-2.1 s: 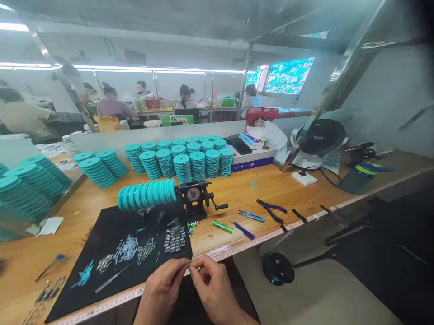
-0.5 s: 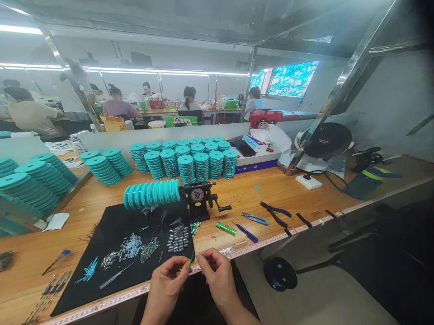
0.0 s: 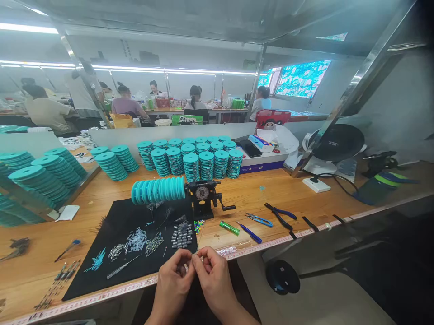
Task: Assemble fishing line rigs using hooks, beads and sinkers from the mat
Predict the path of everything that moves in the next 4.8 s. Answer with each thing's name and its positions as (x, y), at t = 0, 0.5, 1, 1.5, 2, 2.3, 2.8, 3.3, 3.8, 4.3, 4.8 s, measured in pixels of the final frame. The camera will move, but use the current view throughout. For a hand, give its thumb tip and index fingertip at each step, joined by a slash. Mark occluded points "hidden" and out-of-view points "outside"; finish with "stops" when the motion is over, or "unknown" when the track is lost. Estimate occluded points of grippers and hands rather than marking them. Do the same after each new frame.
thin fishing line rig with small beads: (193, 256) (196, 256) (189, 266) (180, 297) (183, 301) (202, 266) (209, 257) (213, 251) (207, 254) (212, 252) (213, 253)
left hand: (197, 261)/(196, 263) (197, 254)/(192, 265) (193, 266)/(187, 278) (185, 296)/(177, 313) (179, 302)/(176, 313) (194, 272)/(196, 275) (200, 261)/(203, 264) stops
right hand: (195, 256)/(195, 263) (199, 251)/(198, 254) (190, 261)/(193, 271) (180, 292)/(184, 302) (192, 299)/(193, 304) (217, 266)/(214, 270) (226, 257)/(224, 261) (240, 251)/(238, 255) (215, 256)/(210, 254) (233, 252)/(231, 257) (237, 252)/(234, 256)

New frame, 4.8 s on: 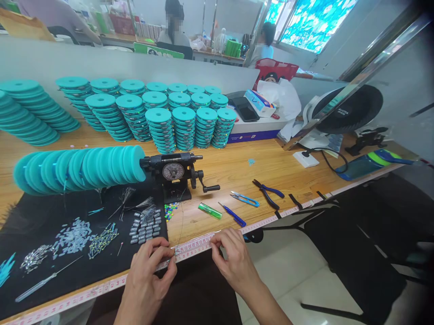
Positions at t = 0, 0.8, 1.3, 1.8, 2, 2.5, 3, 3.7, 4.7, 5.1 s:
thin fishing line rig with small beads: (187, 245) (189, 242) (163, 323) outside outside outside outside outside (169, 314) (175, 303)
left hand: (171, 257)/(173, 258) (172, 258)/(173, 260) outside outside outside outside outside outside (164, 312)/(158, 324) (175, 299)/(173, 308)
right hand: (217, 243)/(213, 247) (224, 237)/(222, 242) outside/(168, 322) outside outside outside outside outside (186, 308)/(184, 322) outside

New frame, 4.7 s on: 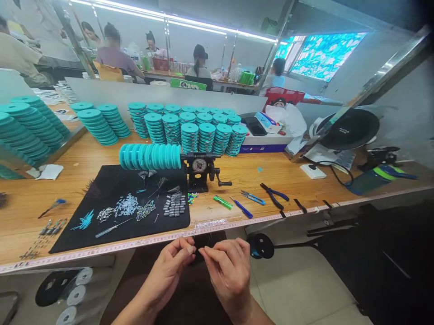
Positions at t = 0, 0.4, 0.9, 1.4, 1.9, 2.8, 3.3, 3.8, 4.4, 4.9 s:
thin fishing line rig with small beads: (197, 249) (201, 245) (192, 241) (196, 237) (195, 234) (191, 233) (188, 226) (194, 220) (195, 234) (194, 228)
left hand: (195, 246)/(190, 255) (202, 241)/(199, 249) (193, 238)/(192, 240) (196, 237)/(190, 248) (203, 238)/(192, 248) (196, 238)/(193, 245) (193, 236)/(199, 236) (198, 240)/(202, 242) (198, 232)/(192, 241) (192, 232)/(199, 236)
right hand: (208, 249)/(207, 255) (200, 260)/(199, 268) (201, 229)/(201, 220) (203, 241)/(200, 240) (201, 237)/(196, 240) (196, 234)/(191, 237) (192, 223)/(191, 225) (191, 222)/(192, 221) (194, 242)/(193, 244) (202, 230)/(194, 232)

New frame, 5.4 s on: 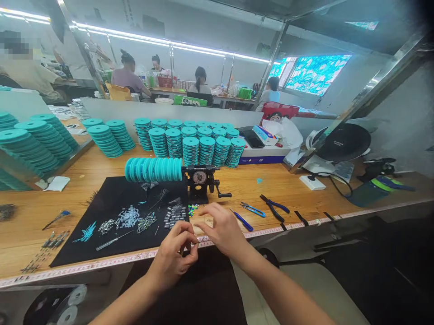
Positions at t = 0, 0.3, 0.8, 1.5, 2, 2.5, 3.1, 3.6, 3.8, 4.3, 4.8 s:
thin fishing line rig with small beads: (197, 237) (197, 244) (199, 232) (202, 247) (197, 240) (200, 248) (201, 242) (193, 243) (195, 235) (198, 246) (198, 232)
right hand: (201, 222)/(201, 225) (197, 256)/(197, 254) (194, 230)/(193, 237) (208, 254)/(200, 258) (200, 223)/(201, 228) (205, 255)/(197, 257) (210, 228)/(210, 234) (198, 246)/(192, 250) (188, 235)/(190, 239) (197, 260)/(196, 260) (192, 229)/(192, 237)

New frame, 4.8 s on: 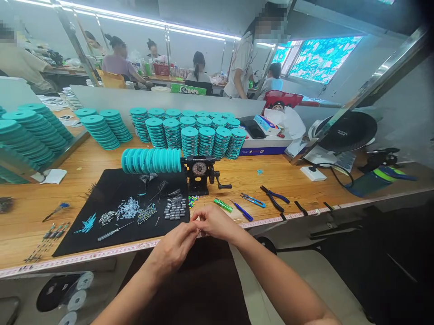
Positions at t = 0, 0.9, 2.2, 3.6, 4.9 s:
thin fishing line rig with small beads: (199, 222) (197, 230) (196, 232) (195, 235) (190, 233)
left hand: (195, 235)/(203, 236) (192, 239)/(200, 240) (191, 234)/(193, 240) (192, 236)/(193, 243) (190, 235)/(186, 248)
right hand: (192, 220)/(192, 227) (193, 223)/(191, 228) (203, 216)/(203, 222) (199, 249)/(194, 252) (191, 247)/(191, 253)

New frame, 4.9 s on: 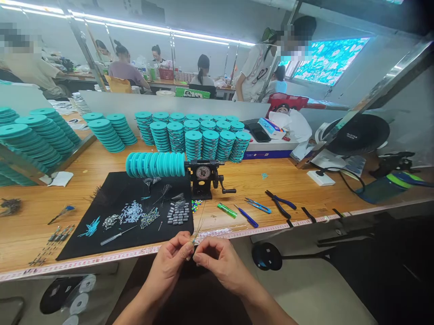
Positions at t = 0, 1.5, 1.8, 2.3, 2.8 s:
left hand: (194, 244)/(190, 257) (198, 238)/(202, 245) (199, 239)/(203, 244) (202, 239)/(207, 242) (199, 242)/(198, 252)
right hand: (194, 257)/(195, 262) (197, 253)/(198, 255) (200, 255)/(202, 254) (202, 246)/(205, 254) (199, 257)/(203, 262)

